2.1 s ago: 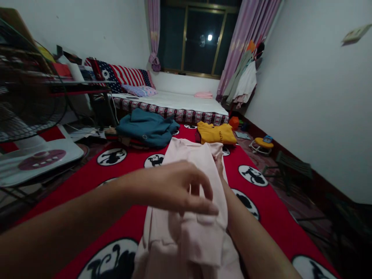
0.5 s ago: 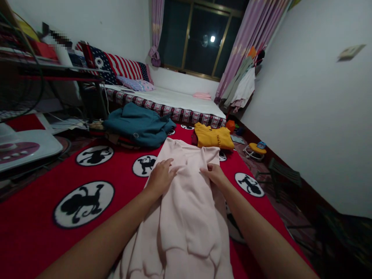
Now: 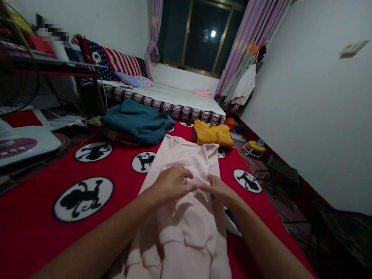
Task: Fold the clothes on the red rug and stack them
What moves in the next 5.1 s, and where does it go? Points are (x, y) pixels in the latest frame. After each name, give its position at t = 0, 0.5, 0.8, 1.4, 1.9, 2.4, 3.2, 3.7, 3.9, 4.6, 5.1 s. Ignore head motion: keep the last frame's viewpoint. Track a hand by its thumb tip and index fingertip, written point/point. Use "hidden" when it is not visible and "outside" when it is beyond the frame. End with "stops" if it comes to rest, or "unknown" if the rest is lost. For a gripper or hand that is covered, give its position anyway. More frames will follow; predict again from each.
pale pink sweatshirt with smiley print: (182, 205) (183, 204) (184, 203) (187, 198) (184, 199) (178, 210) (177, 217) (183, 208) (182, 209) (180, 204) (178, 204)
left hand: (194, 182)/(192, 177) (191, 167)/(190, 171) (188, 182)/(188, 166) (177, 173)/(179, 172) (173, 171)/(175, 167) (174, 168)/(173, 168) (184, 178)/(188, 170) (165, 195)/(178, 189) (133, 208)/(160, 206) (136, 211)/(150, 221) (154, 172)/(162, 167)
right hand: (197, 183)/(198, 182) (204, 203)/(195, 196) (211, 191)/(217, 204) (209, 143)/(207, 142) (196, 153)/(195, 149) (208, 251)/(188, 211) outside (225, 238)/(205, 228) (233, 252)/(212, 234) (220, 242)/(201, 232) (212, 213)/(201, 209)

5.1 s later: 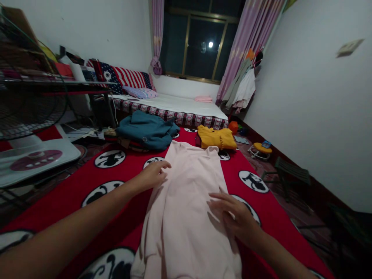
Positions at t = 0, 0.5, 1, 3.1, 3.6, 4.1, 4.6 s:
pale pink sweatshirt with smiley print: (188, 203) (187, 199) (184, 196) (193, 165) (193, 183) (190, 177) (189, 180)
left hand: (164, 175)/(171, 170) (171, 169)/(173, 166) (168, 165)/(172, 163) unknown
right hand: (220, 210)/(209, 207) (196, 170)/(190, 168) (181, 147)/(182, 149) (218, 162)/(218, 161) (222, 194)/(216, 188) (216, 163)/(216, 156) (220, 152)/(219, 154)

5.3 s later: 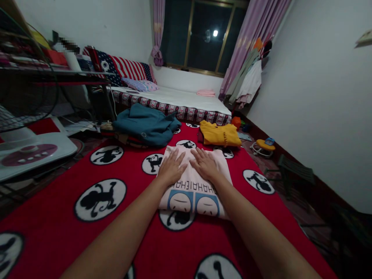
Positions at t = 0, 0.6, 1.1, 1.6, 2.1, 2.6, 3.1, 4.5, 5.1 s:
pale pink sweatshirt with smiley print: (193, 184) (192, 180) (191, 179) (193, 182) (195, 179) (191, 177) (190, 176) hidden (198, 179)
left hand: (185, 165)/(184, 154) (169, 151)/(169, 151) (176, 156)/(179, 149) (192, 166)/(192, 154) (193, 167)/(191, 154) (185, 160)/(177, 149) (169, 174)/(160, 160) (129, 165)/(138, 161) (174, 166)/(168, 155)
right hand: (191, 162)/(191, 152) (202, 149)/(201, 150) (197, 152)/(197, 152) (204, 153)/(202, 152) (208, 160)/(212, 153) (192, 161)/(194, 151) (197, 159)/(195, 160) unknown

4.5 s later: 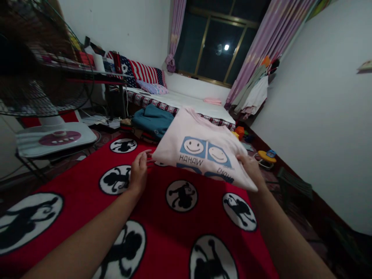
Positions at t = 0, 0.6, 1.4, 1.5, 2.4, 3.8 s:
pale pink sweatshirt with smiley print: hidden (202, 174) (202, 173) (201, 175) (203, 172) (208, 159)
left hand: (146, 153)/(152, 152) (181, 161)/(176, 151) (194, 155)/(195, 149) (194, 154)/(194, 147) (189, 169)/(190, 161) (223, 203)/(228, 190)

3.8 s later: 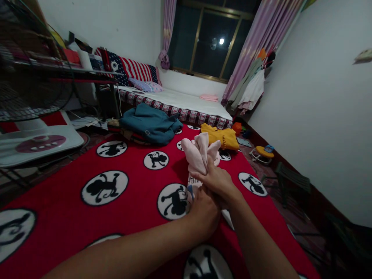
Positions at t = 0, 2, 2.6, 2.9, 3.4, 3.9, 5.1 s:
pale pink sweatshirt with smiley print: (201, 161) hidden (214, 131) (218, 134) (221, 137) stops
left hand: (220, 208)/(225, 192) (194, 170)/(199, 166) (194, 170)/(198, 167) (194, 169)/(198, 167) stops

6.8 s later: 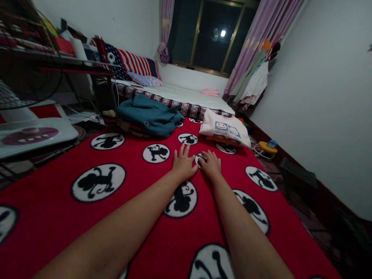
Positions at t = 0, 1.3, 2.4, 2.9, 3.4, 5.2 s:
teal sweatshirt: (150, 115) (150, 115) (189, 142) (193, 178) (191, 181) (165, 196)
left hand: (197, 166)/(197, 154) (188, 150)/(189, 147) (166, 176)/(176, 174) (179, 182)/(176, 151) (180, 133)/(180, 128) (107, 194)/(128, 199)

